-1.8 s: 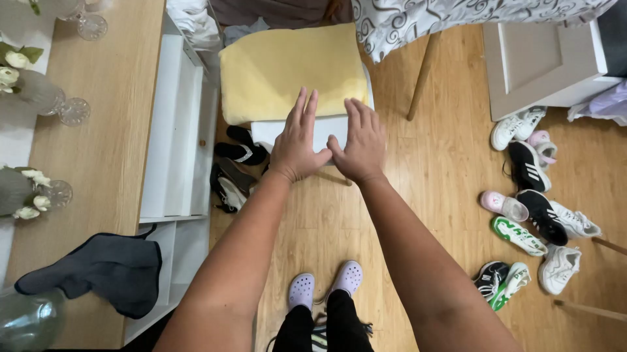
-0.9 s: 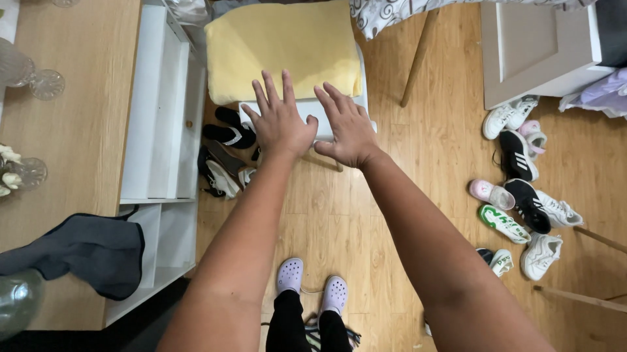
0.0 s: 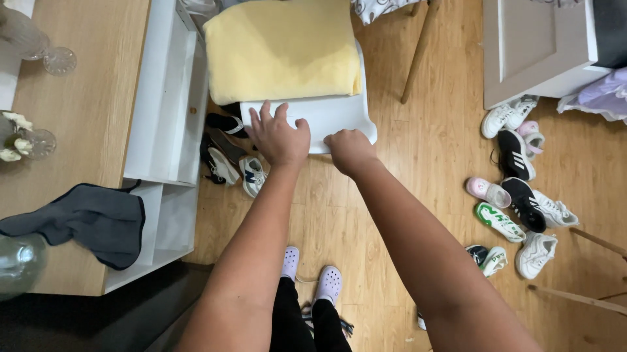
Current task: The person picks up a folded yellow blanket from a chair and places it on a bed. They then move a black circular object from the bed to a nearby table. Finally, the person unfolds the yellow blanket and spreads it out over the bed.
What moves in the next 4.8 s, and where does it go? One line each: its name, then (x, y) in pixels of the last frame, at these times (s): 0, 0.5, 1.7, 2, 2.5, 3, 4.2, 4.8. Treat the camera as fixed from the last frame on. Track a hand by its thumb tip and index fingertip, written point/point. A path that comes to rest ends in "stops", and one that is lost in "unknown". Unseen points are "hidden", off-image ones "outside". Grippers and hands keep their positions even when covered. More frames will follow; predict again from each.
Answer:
white plastic chair: (313, 108) (335, 137) (359, 168) stops
left hand: (298, 122)/(285, 107) (341, 157)/(317, 129) (377, 192)/(359, 150) (370, 185)/(359, 141) (360, 173)/(339, 118) (338, 151)/(313, 97) (313, 151)/(321, 111) (308, 131)/(310, 110)
right hand: (342, 150)/(333, 152) (377, 181)/(371, 183) (396, 206)/(390, 168) (386, 201)/(401, 153) (377, 188)/(397, 133) (358, 154)/(376, 102) (360, 153)/(364, 108) (366, 145)/(372, 105)

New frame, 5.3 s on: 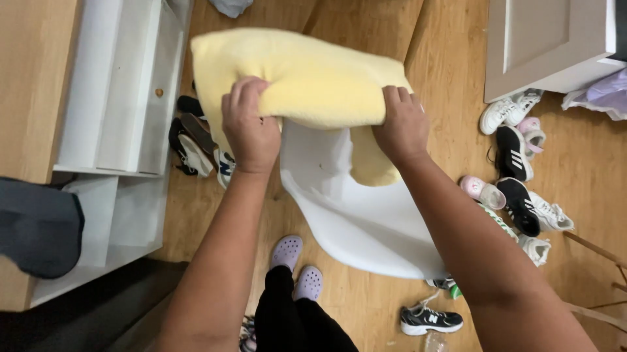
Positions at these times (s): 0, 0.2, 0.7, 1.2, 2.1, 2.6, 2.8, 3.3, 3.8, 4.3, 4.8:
folded yellow blanket: (309, 85) (279, 60) (225, 30) outside outside outside outside outside outside outside outside
left hand: (257, 111)/(266, 85) (219, 95)/(223, 63) (117, 57)/(101, 20) outside outside outside outside outside outside outside outside
right hand: (378, 112)/(385, 95) (364, 100)/(370, 74) (316, 75)/(313, 20) (292, 29)/outside outside outside outside outside outside outside outside

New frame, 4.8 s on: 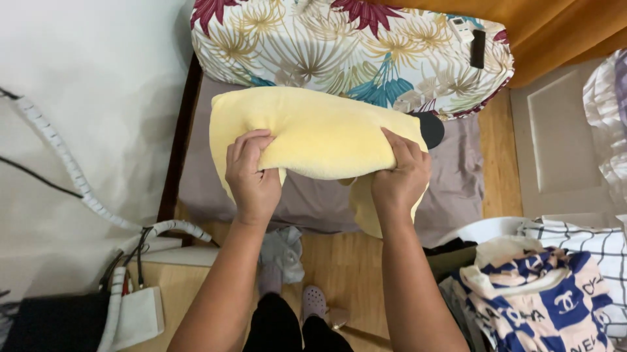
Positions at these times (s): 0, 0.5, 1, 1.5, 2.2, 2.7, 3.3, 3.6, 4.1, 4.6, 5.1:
folded yellow blanket: (318, 135) (329, 102) (330, 86) (342, 85) (366, 51) (364, 41) (301, 28) stops
left hand: (271, 155)/(271, 140) (275, 111)/(274, 95) (279, 86)/(278, 71) (291, 79)/(288, 52) (311, 55)/(310, 20) (324, 45)/(328, 18) (347, 64)/(351, 28) (356, 69)/(363, 35) (370, 81)/(374, 37) (390, 102)/(403, 60) (398, 114)/(410, 74)
right hand: (392, 163)/(384, 132) (389, 123)/(382, 92) (387, 96)/(380, 62) (393, 85)/(385, 50) (402, 60)/(397, 31) (396, 61)/(403, 42) (390, 81)/(406, 46) (379, 83)/(395, 47) (378, 88)/(400, 53) (398, 113)/(431, 82) (403, 126)/(439, 97)

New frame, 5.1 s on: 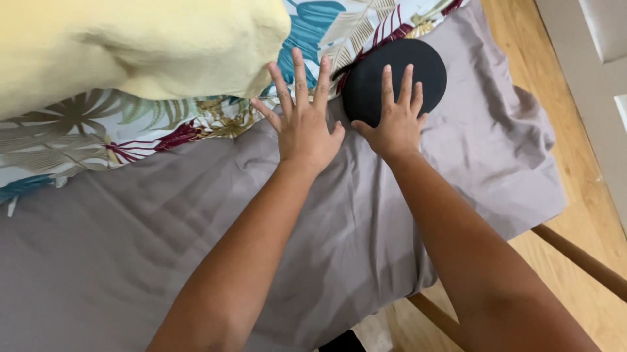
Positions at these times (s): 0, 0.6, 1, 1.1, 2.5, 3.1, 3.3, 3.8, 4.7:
black oval case: (395, 83) (408, 77) (410, 84) (408, 82) (175, 254) outside outside outside outside
left hand: (339, 126)/(328, 57) (348, 129)/(339, 62) (352, 136)/(345, 73) (352, 138)/(344, 74) (187, 304)/(117, 271) outside outside outside outside
right hand: (355, 129)/(390, 66) (389, 102)/(440, 85) (401, 100)/(415, 117) (402, 100)/(403, 111) (232, 267)/(224, 214) outside outside outside outside

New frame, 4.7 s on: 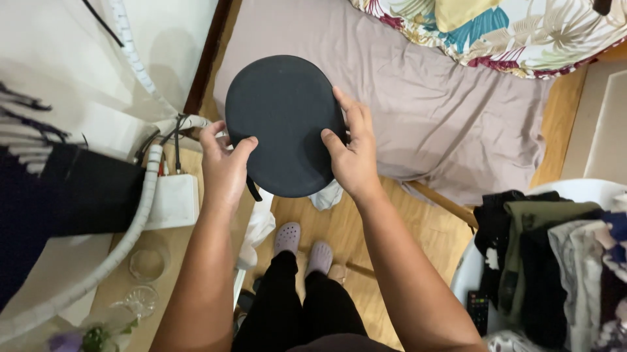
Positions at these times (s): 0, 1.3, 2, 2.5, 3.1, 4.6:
black oval case: (285, 125) (193, 151) (183, 141) (158, 142) (157, 128) (155, 184)
left hand: (252, 138)/(226, 122) (190, 169)/(166, 165) (188, 165)/(151, 155) (166, 166)/(136, 163) (171, 155)/(139, 150) (150, 138)/(91, 119)
right hand: (327, 136)/(336, 88) (234, 142)/(215, 100) (222, 125)/(201, 86) (191, 118)/(166, 83) (186, 94)/(158, 63) (142, 113)/(108, 71)

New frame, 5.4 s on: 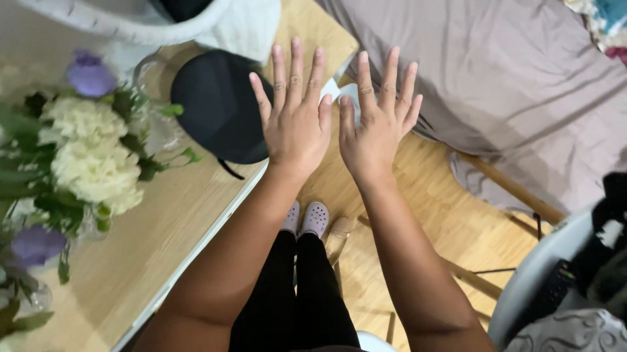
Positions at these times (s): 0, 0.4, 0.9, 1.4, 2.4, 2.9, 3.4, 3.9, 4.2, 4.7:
left hand: (328, 97)/(319, 50) (386, 139)/(398, 93) (436, 133)/(453, 87) (476, 101)/(500, 52) (535, 3)/outside outside outside outside outside outside
right hand: (346, 99)/(363, 57) (400, 154)/(431, 126) (462, 143)/(498, 116) (506, 108)/(547, 80) (550, 10)/outside outside outside outside outside outside

